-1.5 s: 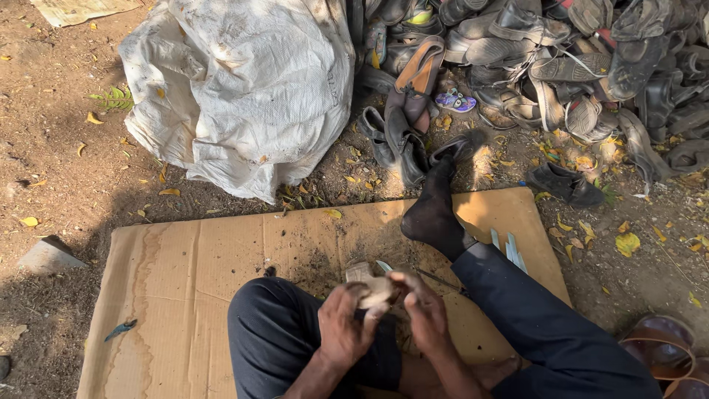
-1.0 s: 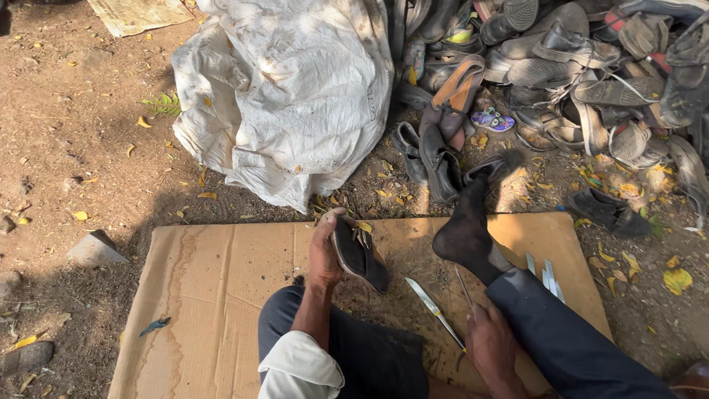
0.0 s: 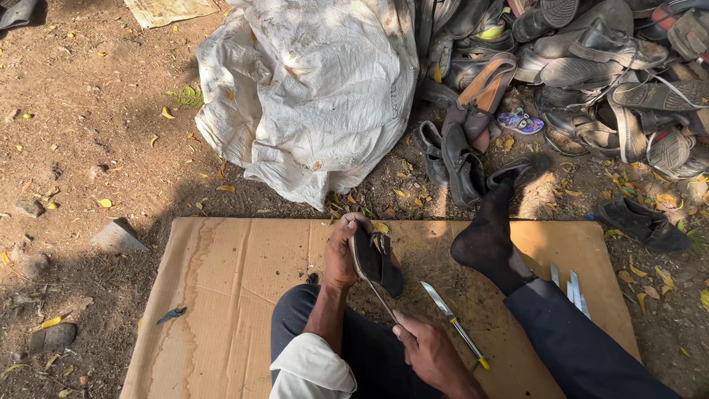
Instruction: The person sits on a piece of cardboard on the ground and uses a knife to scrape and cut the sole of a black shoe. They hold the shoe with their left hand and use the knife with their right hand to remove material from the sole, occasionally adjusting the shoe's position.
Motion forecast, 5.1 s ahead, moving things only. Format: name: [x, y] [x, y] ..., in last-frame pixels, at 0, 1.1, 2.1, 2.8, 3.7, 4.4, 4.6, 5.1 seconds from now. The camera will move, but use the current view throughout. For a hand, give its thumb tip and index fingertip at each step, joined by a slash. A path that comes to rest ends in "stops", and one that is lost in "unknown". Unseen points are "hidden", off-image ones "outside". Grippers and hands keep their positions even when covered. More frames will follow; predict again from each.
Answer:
dark shoe with tan sole: [376, 258] [382, 263] [404, 254] [412, 250] [397, 238] [388, 236] [385, 236] [392, 235]
black-handled screwdriver: [392, 313] [400, 308] [439, 315] [448, 289] [425, 231] [435, 259] [437, 250] [414, 274]
left hand: [353, 224]/[365, 222] [372, 246]/[368, 231] [416, 260]/[387, 219] [416, 263]/[409, 252] [406, 235]/[401, 232] [416, 234]/[402, 231] [416, 237]/[403, 231] [397, 207]/[398, 214]
right hand: [394, 328]/[390, 310] [398, 320]/[398, 301] [426, 292]/[423, 272] [428, 272]/[437, 256] [427, 234]/[438, 233] [428, 260]/[427, 243] [436, 251]/[430, 243] [408, 286]/[418, 263]

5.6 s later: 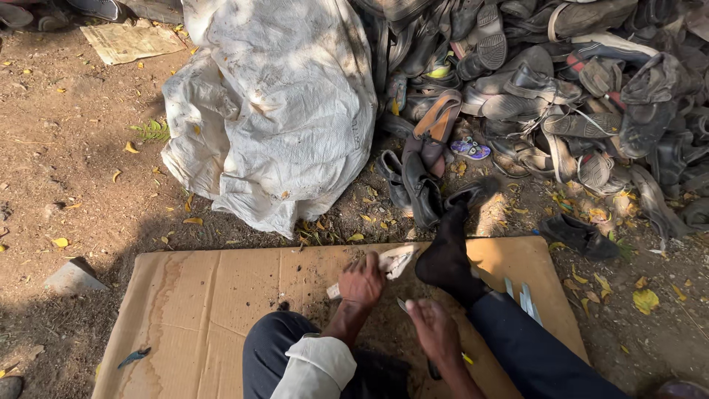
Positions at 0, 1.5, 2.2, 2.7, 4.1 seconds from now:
dark shoe with tan sole: [377, 269] [345, 312] [345, 294] [339, 282] [351, 301]
left hand: [386, 263]/[374, 260] [304, 237]/[314, 262] [300, 231]/[300, 245] [381, 278]/[369, 292] [396, 285]/[389, 285]
right hand: [411, 303]/[423, 311] [415, 315]/[429, 296] [379, 345]/[384, 290] [385, 347]/[393, 305] [415, 326]/[425, 309]

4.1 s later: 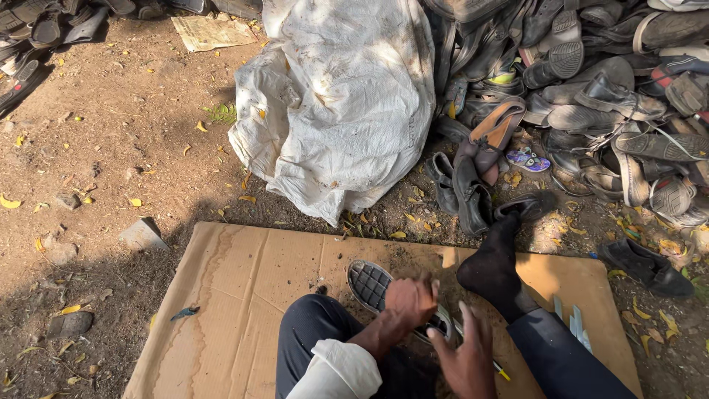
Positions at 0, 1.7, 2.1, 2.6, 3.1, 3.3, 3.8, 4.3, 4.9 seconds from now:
black-handled screwdriver: hidden [471, 324] [450, 340] [435, 348] hidden hidden hidden hidden hidden
yellow-handled knife: [485, 355] [485, 355] [485, 355] [477, 350] [573, 281] [567, 304] [559, 292] stops
yellow-handled knife: hidden hidden hidden hidden hidden hidden [489, 308] [465, 319] [449, 310]
black leather shoe: [471, 195] [466, 194] [403, 236] [413, 256] [413, 258] [414, 261] [424, 269] [426, 282] [433, 278]
left hand: [435, 287]/[427, 286] [446, 236]/[445, 218] [396, 273]/[387, 262] [398, 274]/[397, 271] [408, 277]/[406, 270] [409, 279]/[408, 273] [421, 282]/[420, 276] [434, 290]/[431, 284] [433, 296]/[429, 296]
right hand: [451, 332]/[462, 316] [475, 288]/[469, 285] [455, 350]/[464, 344] [459, 352]/[467, 343] [556, 297]/[571, 299] [578, 325]/[586, 328] [491, 321]/[493, 325] [467, 326]/[472, 329] [449, 318]/[452, 318]

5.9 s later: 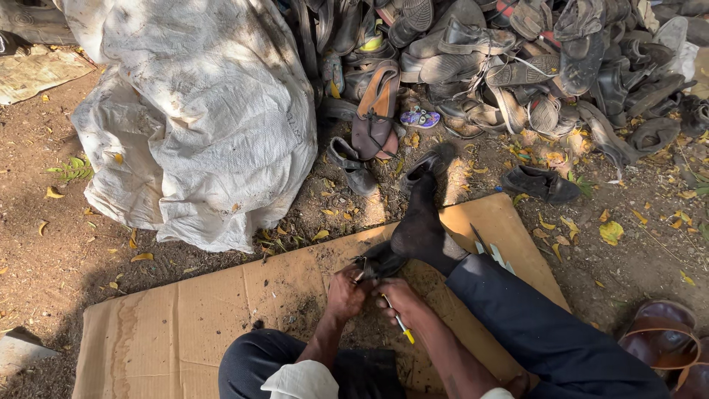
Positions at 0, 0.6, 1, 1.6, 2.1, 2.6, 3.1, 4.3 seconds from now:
yellow-handled knife: [392, 310] [373, 345] [365, 357] [426, 349] [412, 354] [425, 363] [434, 365] [418, 369]
black leather shoe: [374, 264] [370, 270] [374, 268] [399, 277] [398, 282] [407, 286] [415, 289] [420, 286]
left hand: [374, 279]/[366, 272] [368, 278]/[367, 275] [367, 274]/[366, 275] [400, 305]/[395, 311] [405, 306]/[405, 313] [414, 304]/[418, 305] [415, 300]/[419, 303] [431, 318]/[431, 304]
right hand: [379, 289]/[376, 296] [366, 315]/[360, 318] [362, 354]/[359, 362] [422, 334]/[419, 317] [414, 344]/[409, 336] [421, 359]/[416, 349] [432, 357]/[427, 338] [420, 350]/[416, 335]

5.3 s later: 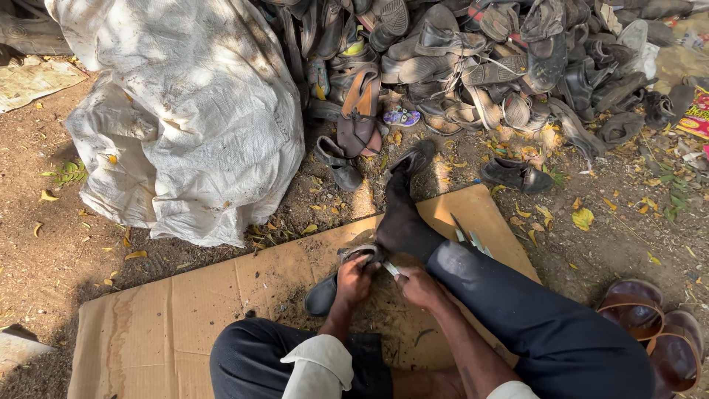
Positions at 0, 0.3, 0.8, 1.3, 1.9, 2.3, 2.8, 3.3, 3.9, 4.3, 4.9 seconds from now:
yellow-handled knife: [397, 274] [398, 294] [395, 277] [385, 284] [386, 306] [390, 302] [379, 286] [371, 289] [369, 319] [375, 313] [375, 316]
black leather shoe: [343, 277] [344, 277] [346, 279] [346, 277] [349, 278] [350, 273] [346, 275] [344, 275] [344, 280] [349, 274] [359, 274]
left hand: [379, 264]/[374, 256] [376, 260]/[373, 256] [378, 265]/[375, 260] [373, 262]/[372, 255] [368, 250]/[363, 246] [372, 273]/[367, 276] [365, 275]/[362, 272] [362, 274]/[360, 274] [352, 266]/[353, 266] [359, 286]/[349, 276] [369, 304]/[366, 293]
right hand: [396, 276]/[396, 268] [399, 299]/[398, 294] [395, 280]/[395, 273] [384, 294]/[384, 295] [386, 308]/[385, 292] [389, 310]/[386, 293] [380, 293]/[381, 281] [374, 301]/[373, 289] [369, 319]/[370, 311] [375, 313]/[370, 306] [375, 322]/[373, 328]

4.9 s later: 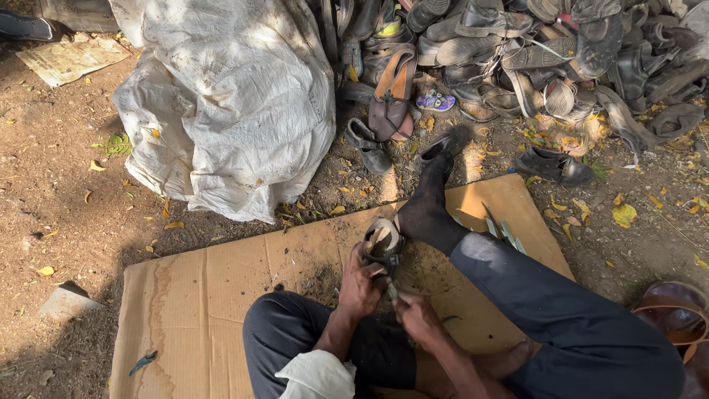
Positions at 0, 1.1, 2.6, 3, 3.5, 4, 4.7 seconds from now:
yellow-handled knife: [393, 295] [406, 346] [395, 300] [388, 289] [384, 283] [429, 308] [410, 289]
black leather shoe: [380, 253] [404, 272] [380, 252] [372, 268] [359, 276] [304, 266] [350, 233]
left hand: [388, 282]/[386, 271] [400, 278]/[401, 279] [369, 266]/[365, 264] [362, 268]/[356, 268] [350, 280]/[348, 276] [328, 270]/[317, 259] [391, 285]/[376, 250]
right hand: [393, 301]/[390, 306] [395, 341]/[395, 341] [402, 298]/[398, 284] [400, 301]/[397, 300] [388, 288]/[385, 287] [429, 317]/[424, 302] [412, 298]/[407, 281]

